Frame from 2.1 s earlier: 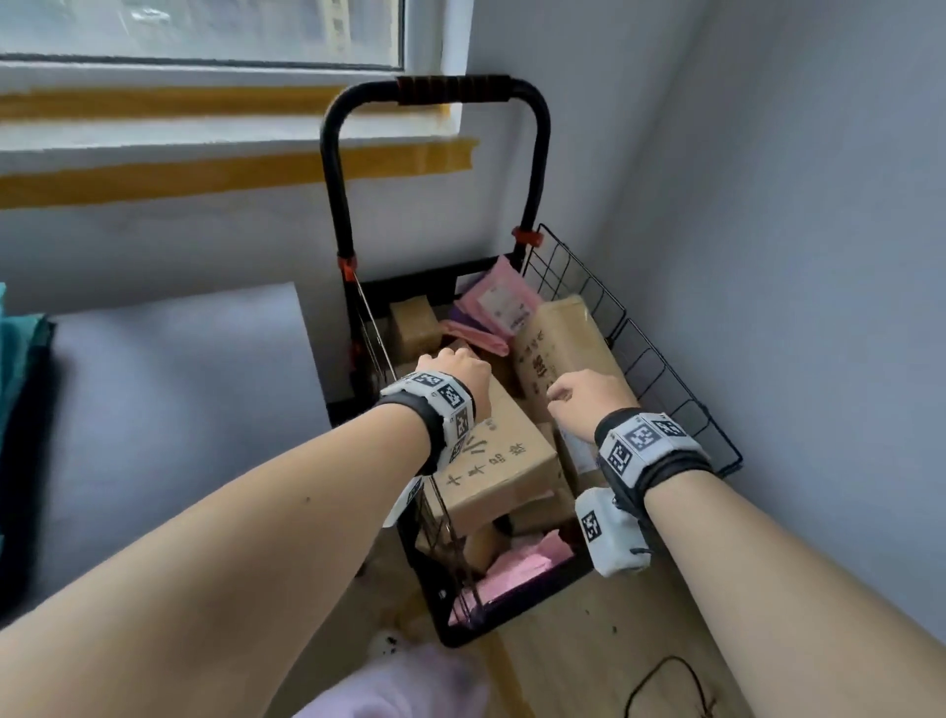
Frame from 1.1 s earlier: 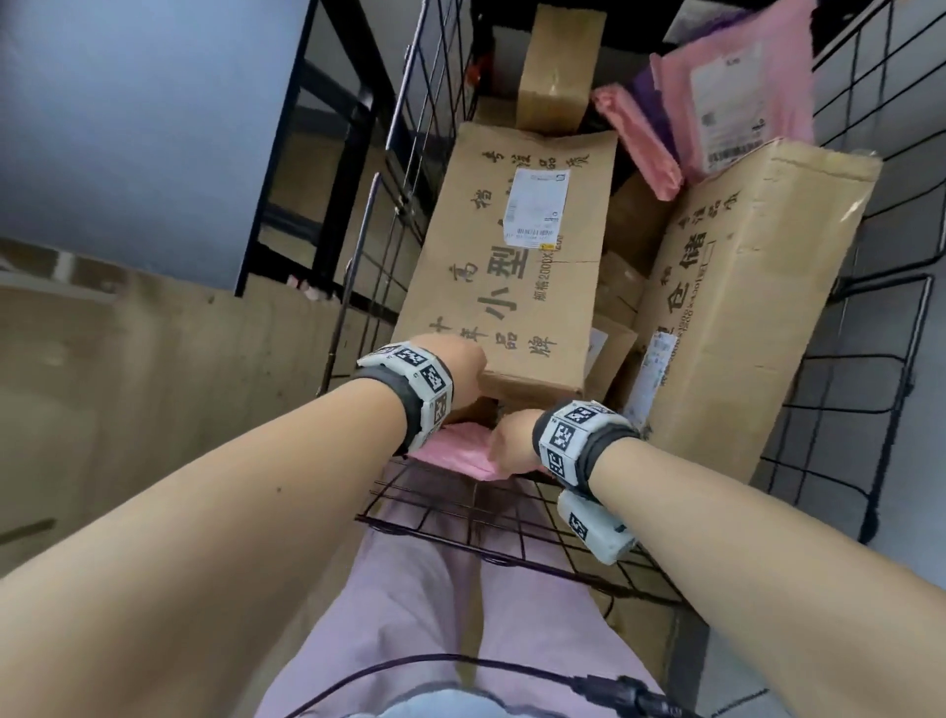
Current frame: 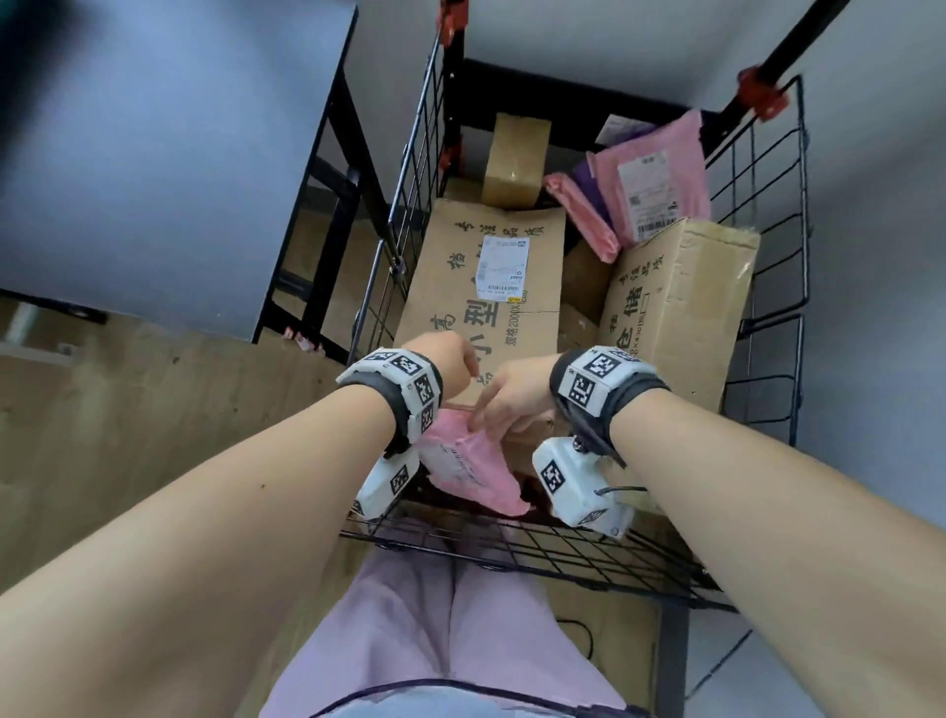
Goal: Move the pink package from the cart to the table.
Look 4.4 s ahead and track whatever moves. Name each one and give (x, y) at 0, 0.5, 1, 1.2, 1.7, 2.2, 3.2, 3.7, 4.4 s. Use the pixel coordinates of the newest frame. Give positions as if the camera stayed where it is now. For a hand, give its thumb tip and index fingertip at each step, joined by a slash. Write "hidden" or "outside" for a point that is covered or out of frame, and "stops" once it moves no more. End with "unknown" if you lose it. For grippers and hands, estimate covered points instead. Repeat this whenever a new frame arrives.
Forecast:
pink mailer with white label: (469, 463) (521, 337) (511, 137) (397, 78) outside outside outside outside outside
left hand: (459, 370)/(478, 374) (517, 294)/(509, 285) (456, 27)/(430, 15) outside outside outside outside outside outside
right hand: (479, 425)/(470, 425) (570, 238)/(542, 233) (545, 139)/(555, 123) (426, 76)/(425, 59) outside outside outside outside outside

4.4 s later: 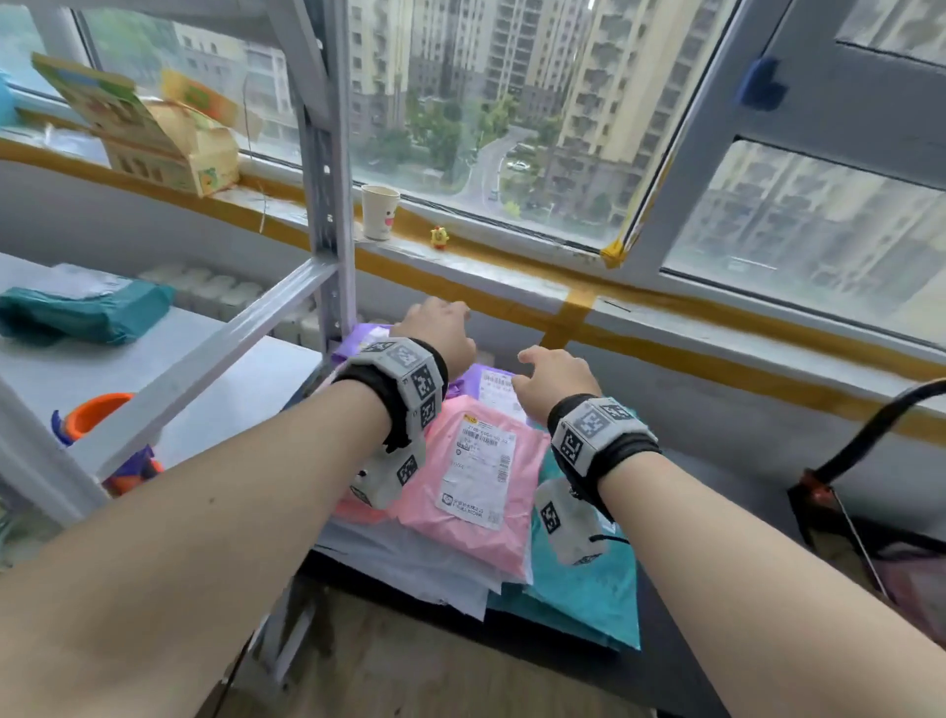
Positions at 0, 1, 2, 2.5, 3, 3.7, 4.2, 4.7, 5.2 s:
pink mailer with yellow-marked label: outside outside outside outside outside outside outside outside (803, 609)
left hand: (467, 337)/(467, 311) outside outside outside outside outside outside outside (747, 540)/(720, 534)
right hand: (526, 376)/(520, 359) outside outside unknown

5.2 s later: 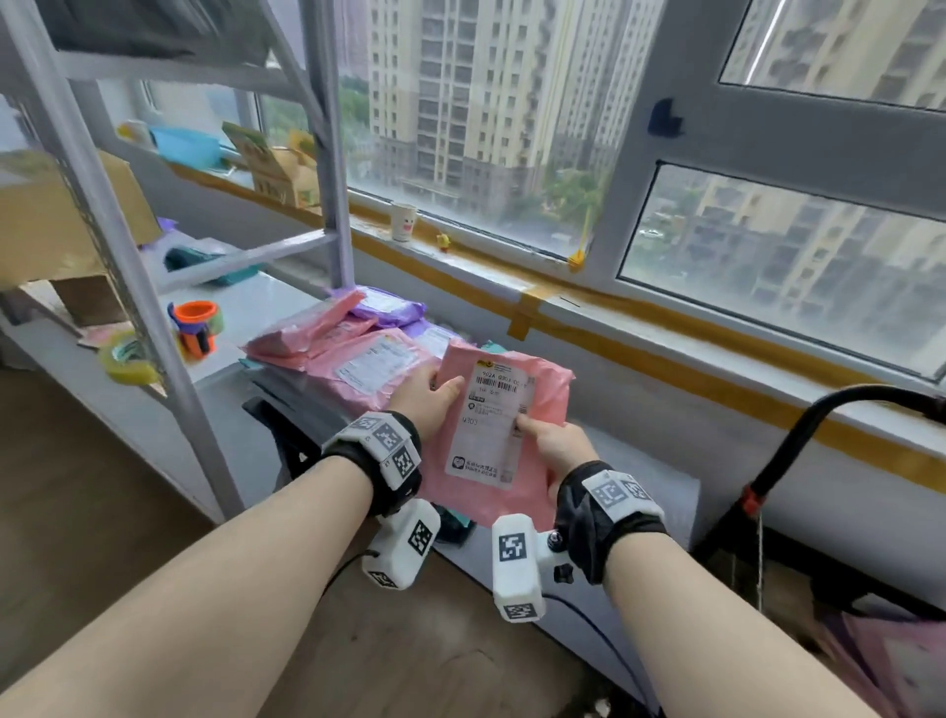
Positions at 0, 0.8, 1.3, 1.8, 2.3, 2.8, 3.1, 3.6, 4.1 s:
pink mailer with white label: (307, 326) (321, 311) (324, 318) (316, 314) (307, 312) (298, 301) (281, 289) (281, 289) hidden
pink mailer with yellow-marked label: (494, 431) (399, 369) (407, 379) (397, 383) (401, 394) (409, 391) (411, 377) stops
left hand: (460, 374)/(457, 378) (319, 305)/(306, 295) (338, 319)/(322, 294) (351, 320)/(342, 286) (350, 340)/(349, 307) (355, 327)/(358, 302) (361, 307)/(364, 288) (457, 345)/(479, 335) (736, 596)/(760, 580)
right hand: (503, 421)/(505, 428) (416, 341)/(426, 354) (399, 359)/(457, 343) (352, 349)/(383, 326) (348, 365)/(380, 340) (356, 346)/(388, 329) (369, 331)/(390, 320) (471, 366)/(489, 349) (800, 671)/(790, 630)

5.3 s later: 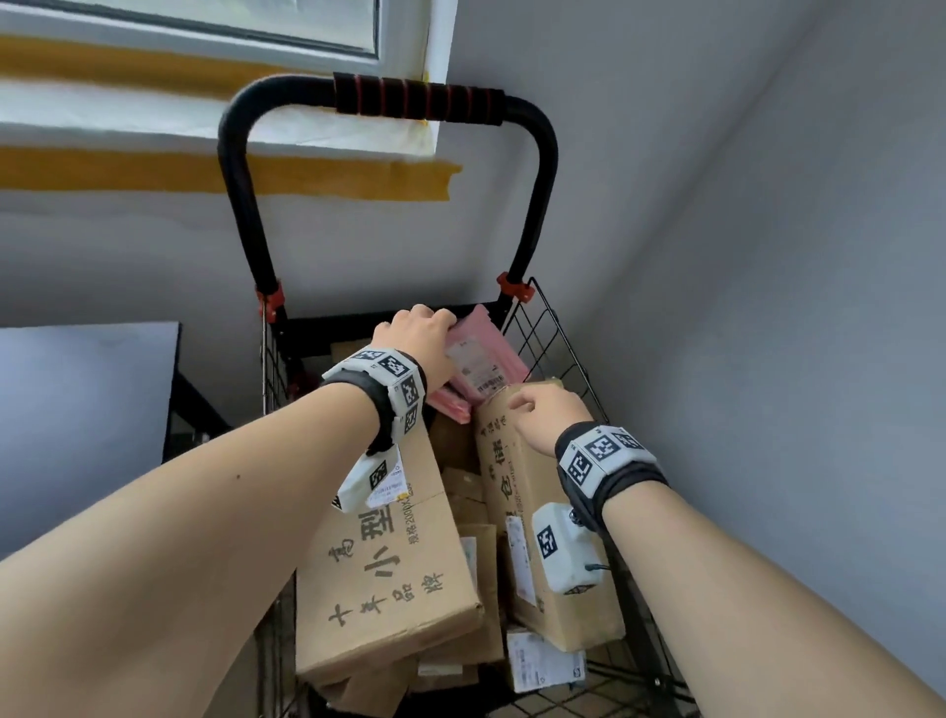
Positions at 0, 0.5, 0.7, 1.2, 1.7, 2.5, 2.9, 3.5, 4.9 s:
small pink mailer with barcode label: (482, 360) (471, 359) (468, 365) (461, 385) (455, 379) (372, 353) (373, 357) (368, 349) (304, 346)
purple mailer: hidden (475, 283) (475, 283) (475, 283) (475, 283) (475, 283) (425, 311) (438, 303) (285, 334)
left hand: (447, 353)/(453, 315) (443, 338)/(439, 316) (447, 345)/(442, 325) (448, 359)/(445, 311) (430, 358)/(434, 356) (346, 335)/(348, 340) (343, 337)/(345, 342) (330, 326)/(334, 334) (161, 324)/(192, 331)
right hand: (520, 410)/(505, 408) (496, 347)/(498, 333) (489, 354)/(494, 345) (478, 366)/(470, 361) (489, 321)/(476, 309) (450, 367)/(444, 361) (423, 365)/(435, 363) (470, 339)/(471, 339) (370, 368)/(364, 359)

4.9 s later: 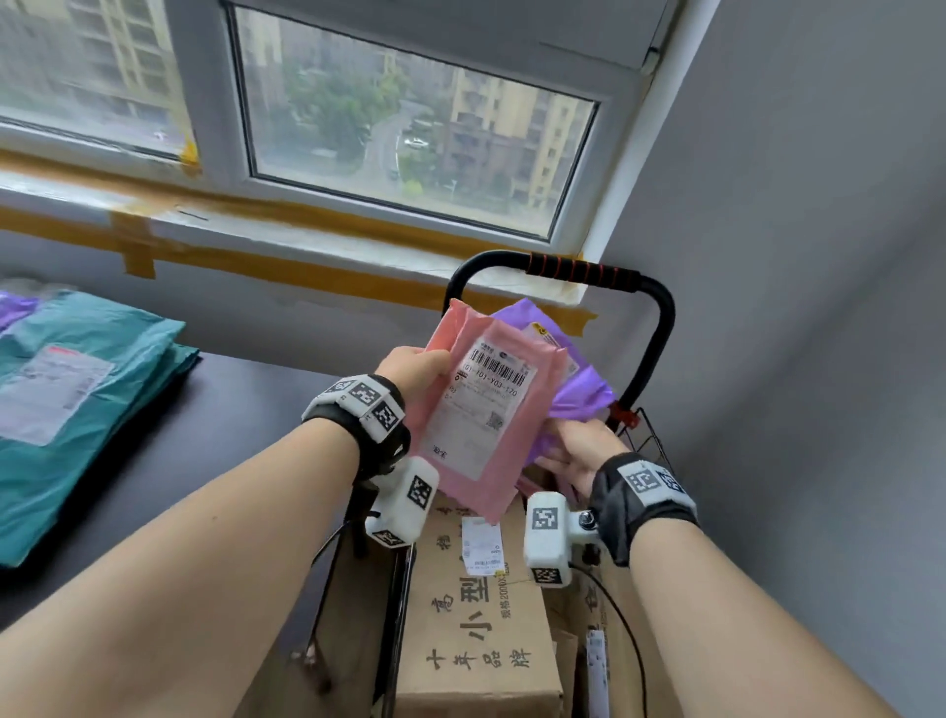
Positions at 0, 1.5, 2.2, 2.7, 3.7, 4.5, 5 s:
small pink mailer with barcode label: (485, 410) (18, 312) (35, 214) (2, 242) outside (5, 300) (5, 300)
purple mailer: (562, 373) (77, 285) (94, 187) (57, 202) (14, 320) (29, 318) (29, 318)
left hand: (447, 371)/(455, 379) outside outside outside outside outside (136, 299)/(172, 273)
right hand: (537, 428)/(535, 421) outside/(33, 314) (14, 208)/(55, 207) outside/(37, 231) outside/(9, 316) (11, 232)/(37, 226) (185, 319)/(220, 306)

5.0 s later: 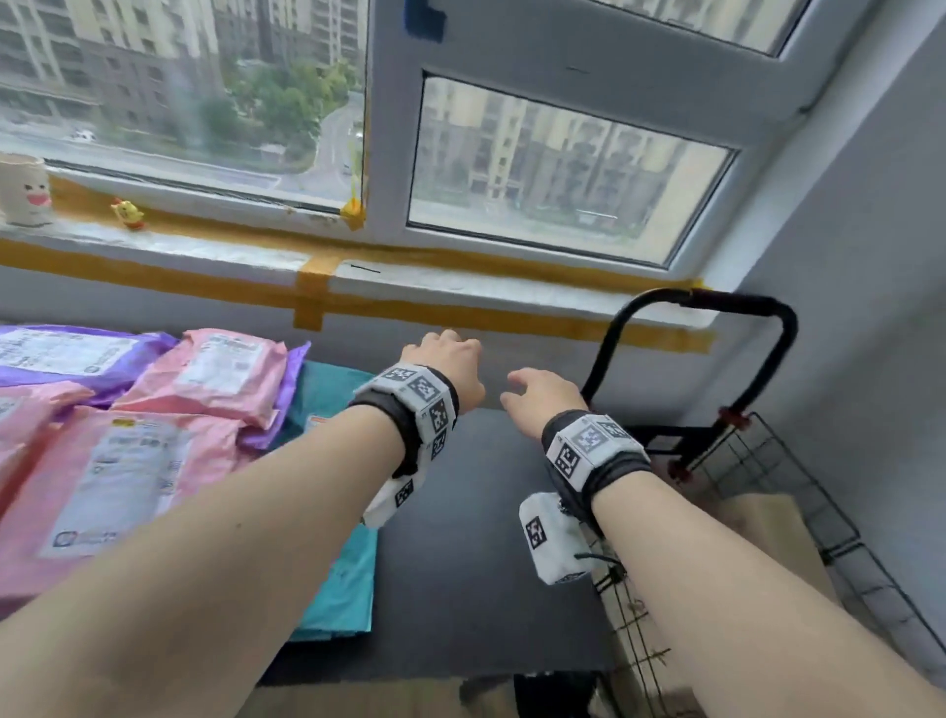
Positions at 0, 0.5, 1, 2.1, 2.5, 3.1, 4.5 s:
folded pink mailer: (662, 496) (662, 496) (662, 496) (661, 486) (653, 486) (673, 492) (636, 459)
left hand: (479, 380)/(479, 349) (709, 480)/(701, 454) (763, 517)/(751, 504) (663, 470)/(653, 460) (654, 477)/(647, 471) (661, 462)/(650, 455) (651, 455)/(641, 443)
right hand: (506, 391)/(509, 372) (765, 513)/(747, 498) (833, 559)/(808, 552) (687, 500)/(677, 499) (667, 499)/(662, 498) (702, 480)/(698, 482) (656, 497)/(661, 505)

